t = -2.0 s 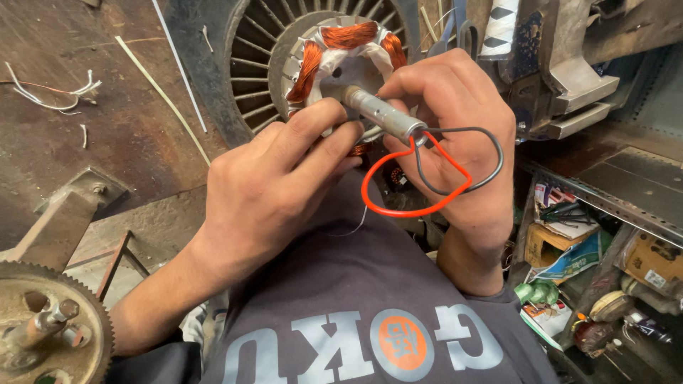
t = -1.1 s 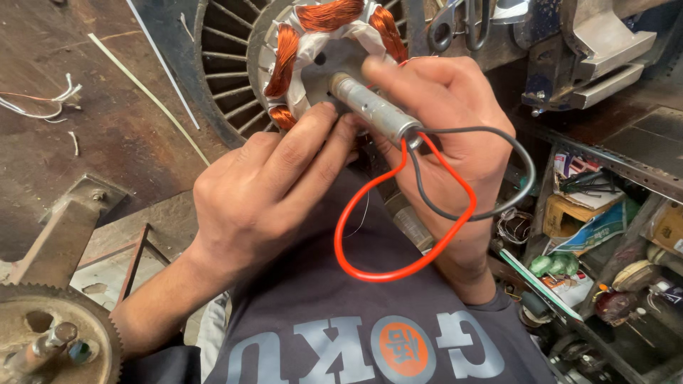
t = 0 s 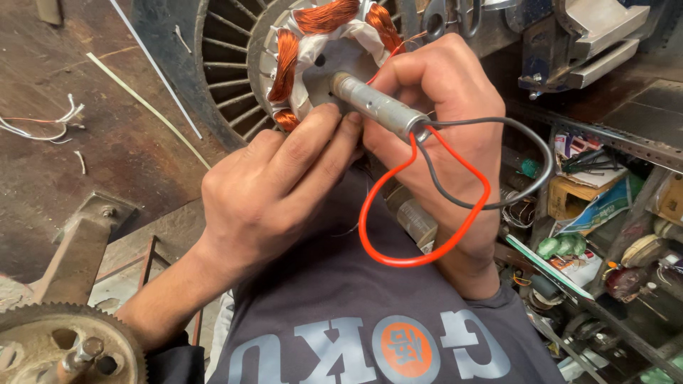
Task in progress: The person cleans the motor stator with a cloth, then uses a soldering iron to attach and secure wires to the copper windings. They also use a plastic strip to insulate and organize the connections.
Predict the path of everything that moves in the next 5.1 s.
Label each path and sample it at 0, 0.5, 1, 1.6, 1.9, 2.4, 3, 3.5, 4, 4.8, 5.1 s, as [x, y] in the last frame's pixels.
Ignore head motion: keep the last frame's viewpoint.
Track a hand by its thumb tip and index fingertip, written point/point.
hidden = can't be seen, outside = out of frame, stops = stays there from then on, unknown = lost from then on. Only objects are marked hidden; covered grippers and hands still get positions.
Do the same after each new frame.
motor stator with copper windings and shaft: [335, 70] [341, 72] [336, 66] [327, 86] [318, 108] [312, 118] [307, 128] [311, 136] [298, 136] [350, 110] [355, 89]
red and black lead wires: [450, 188] [450, 188] [450, 188] [450, 188] [450, 188] [405, 100] [401, 90] [404, 98] [405, 70] [529, 107] [529, 107]
left hand: [342, 140]/[352, 110] [332, 150]/[354, 116] [337, 138]/[353, 111] [340, 149]/[348, 129] [339, 158]/[340, 145] [333, 165]/[330, 157] [339, 174]/[323, 165] [353, 162]/[333, 170] [340, 154]/[321, 167] [343, 193]/[361, 155] [345, 183]/[367, 138]
right hand: [367, 111]/[383, 99] [373, 115]/[385, 98] [354, 102]/[372, 90] [422, 158]/[425, 138] [435, 174]/[432, 157] [459, 168]/[452, 153] [456, 157]/[449, 144] [442, 147]/[434, 136] [436, 131]/[419, 111] [384, 120]/[402, 115] [381, 108]/[399, 112]

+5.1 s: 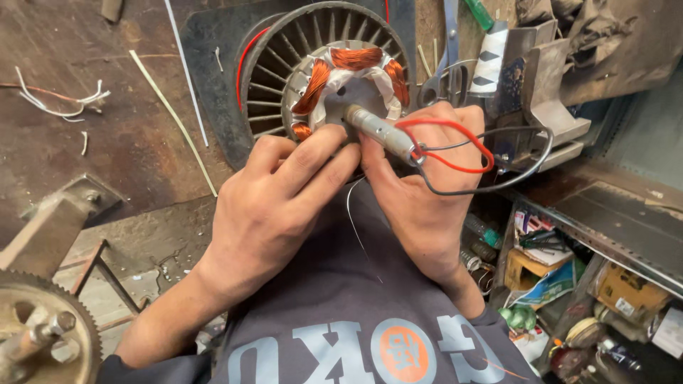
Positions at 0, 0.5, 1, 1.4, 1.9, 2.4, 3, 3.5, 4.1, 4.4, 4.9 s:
motor stator with copper windings and shaft: [350, 105] [369, 94] [367, 116] [373, 107] [354, 102] [359, 102] [354, 102] [350, 118] [348, 136] [345, 134] [350, 134]
left hand: [327, 185]/[352, 145] [319, 179]/[361, 133] [389, 191]/[393, 159] [404, 183]/[397, 158] [355, 227]/[366, 193] [372, 166]/[373, 137] [354, 167]/[363, 162] [379, 193]/[387, 177] [382, 177]/[362, 172] [392, 188]/[366, 180] [374, 192]/[373, 177]
right hand: [366, 129]/[380, 131] [433, 144]/[443, 124] [441, 142]/[443, 128] [440, 157]/[440, 138] [438, 138]/[443, 125] [436, 145]/[440, 127] [448, 143]/[450, 124] [436, 161]/[435, 149] [462, 168]/[452, 149] [409, 180]/[394, 158] [410, 178]/[398, 170]

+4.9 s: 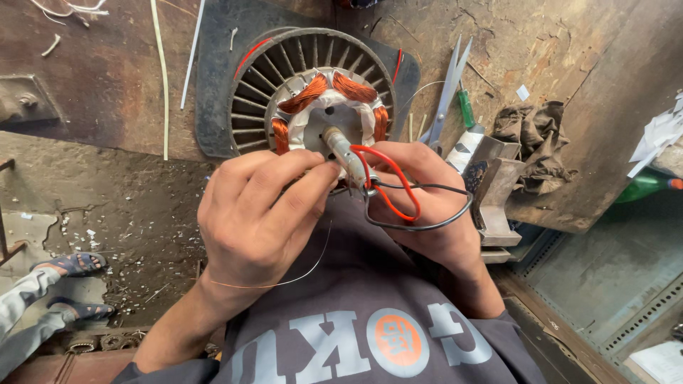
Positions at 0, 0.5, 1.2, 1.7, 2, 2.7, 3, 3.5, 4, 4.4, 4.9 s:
motor stator with copper windings and shaft: [329, 128] [331, 131] [325, 123] [326, 108] [327, 124] stops
short white insulating sleeve: hidden hidden hidden hidden hidden [506, 232] [499, 289] [439, 211] [454, 202] [461, 207] [438, 195]
left hand: [326, 187]/[331, 166] [320, 191]/[330, 163] [310, 188]/[331, 153] [289, 200]/[320, 181] [213, 189]/[219, 167] [340, 262]/[353, 243] [406, 221]/[416, 199] [364, 205]/[398, 182] [372, 196]/[396, 172] [377, 187]/[400, 164] [373, 187]/[397, 166]
right hand: [366, 194]/[358, 175] [370, 187]/[364, 172] [379, 174]/[378, 155] [545, 232]/[541, 224] [458, 177]/[464, 168] [504, 234]/[513, 225] [471, 279]/[478, 270] [408, 206]/[414, 195] [437, 203]/[445, 190] [441, 202]/[449, 193] [413, 194]/[421, 185]

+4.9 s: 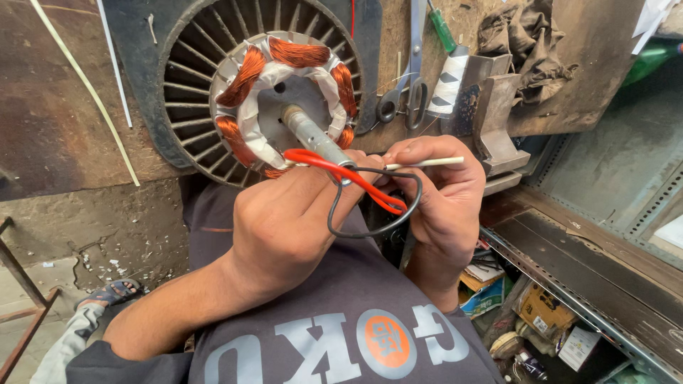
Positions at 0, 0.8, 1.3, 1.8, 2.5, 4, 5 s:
short white insulating sleeve: [427, 163] [402, 167] [375, 171] hidden hidden hidden hidden
left hand: [354, 184]/[373, 155] [340, 192]/[343, 150] [337, 194]/[349, 169] [326, 173]/[324, 158] [321, 229]/[332, 210] [336, 192]/[353, 153] [326, 189]/[334, 158]
right hand: [400, 170]/[406, 157] [380, 173]/[387, 149] [382, 189]/[396, 143] [402, 177]/[408, 171] [356, 184]/[360, 152] [363, 178]/[362, 171] [351, 173]/[358, 160]

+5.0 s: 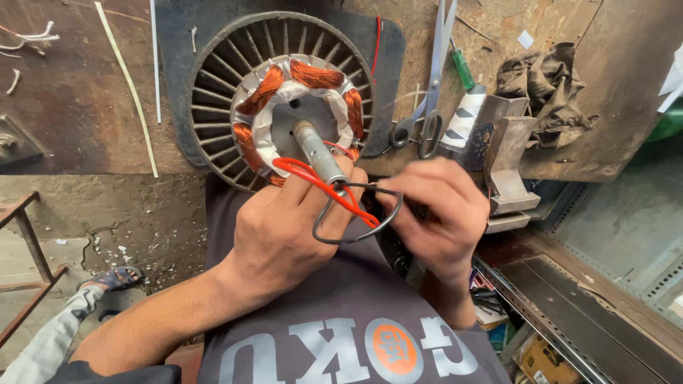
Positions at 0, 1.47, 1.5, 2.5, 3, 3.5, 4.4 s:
left hand: [343, 196]/[355, 168] [354, 184]/[362, 173] [356, 184]/[361, 175] [357, 184]/[357, 177] [358, 187]/[363, 176] [355, 186]/[360, 171] [349, 179]/[351, 176]
right hand: [369, 185]/[378, 173] [369, 173]/[370, 163] [367, 182]/[368, 171] [373, 181]/[380, 171] [369, 193]/[377, 182] [379, 198]/[390, 188] [374, 174]/[379, 164]

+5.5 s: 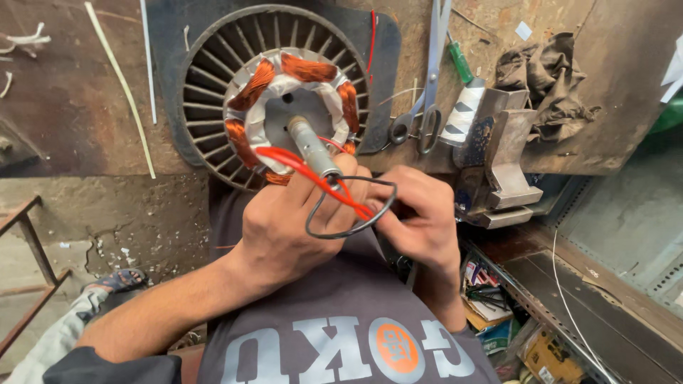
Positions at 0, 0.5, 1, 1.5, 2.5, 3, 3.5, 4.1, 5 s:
left hand: [353, 189]/[354, 167] [346, 188]/[350, 166] [345, 192]/[352, 170] [341, 191]/[349, 170] [342, 190]/[348, 175] [337, 183]/[350, 176] [340, 188]/[350, 174] [340, 186]/[348, 174] [341, 194]/[349, 175]
right hand: [367, 199]/[365, 185] [369, 193]/[372, 181] [364, 175]/[367, 166] [367, 208]/[373, 199] [359, 188]/[361, 177] [368, 187]/[376, 179] [364, 187]/[369, 179] [364, 191]/[371, 183] [360, 191]/[363, 182]

